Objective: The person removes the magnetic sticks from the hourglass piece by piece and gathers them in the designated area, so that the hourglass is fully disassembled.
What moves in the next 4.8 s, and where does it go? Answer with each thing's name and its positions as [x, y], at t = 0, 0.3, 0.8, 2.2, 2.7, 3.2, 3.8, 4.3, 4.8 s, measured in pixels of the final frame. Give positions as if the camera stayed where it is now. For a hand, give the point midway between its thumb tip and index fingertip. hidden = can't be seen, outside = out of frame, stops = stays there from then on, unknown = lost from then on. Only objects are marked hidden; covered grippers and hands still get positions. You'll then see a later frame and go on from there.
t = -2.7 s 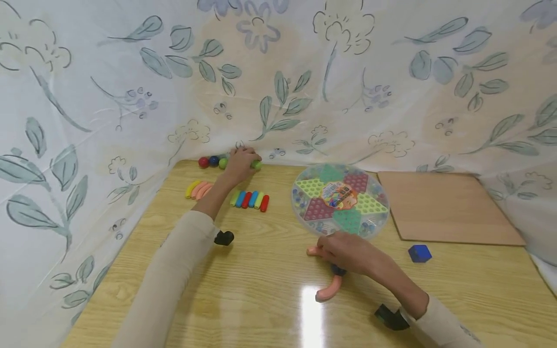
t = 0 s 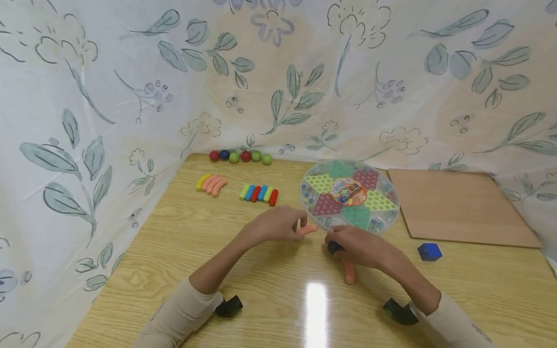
pink curved magnetic stick: [307, 229] [287, 205] [238, 174] [225, 185] [224, 189] [224, 189] [224, 189] hidden hidden
pink curved magnetic stick: [349, 271] [349, 271] [349, 271] [349, 270] [336, 268] [309, 245] [269, 205] [234, 187] [235, 190]
dark blue magnetic ball: [334, 246] [334, 247] [334, 247] [334, 246] [331, 242] [315, 228] [299, 199] [290, 163] [283, 161]
left hand: [304, 236] [284, 211] [242, 176] [225, 187] [271, 207] [309, 246] [267, 214] [232, 190] [234, 199]
right hand: [334, 254] [335, 255] [335, 254] [334, 254] [330, 247] [316, 233] [299, 202] [288, 164] [282, 162]

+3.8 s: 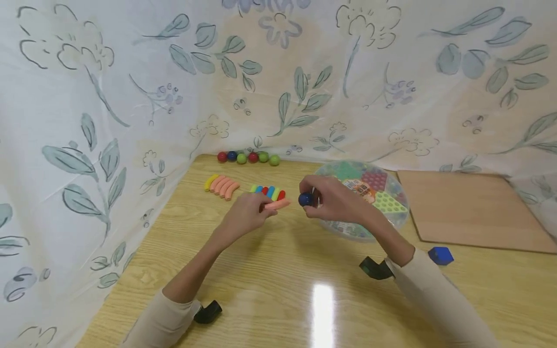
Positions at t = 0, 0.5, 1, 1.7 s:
pink curved magnetic stick: [276, 205] [242, 187] stops
dark blue magnetic ball: [306, 199] [297, 164] [291, 162] [290, 159]
left hand: [274, 215] [239, 191] [241, 200] [239, 196]
right hand: [306, 202] [295, 165] [290, 163] [292, 158]

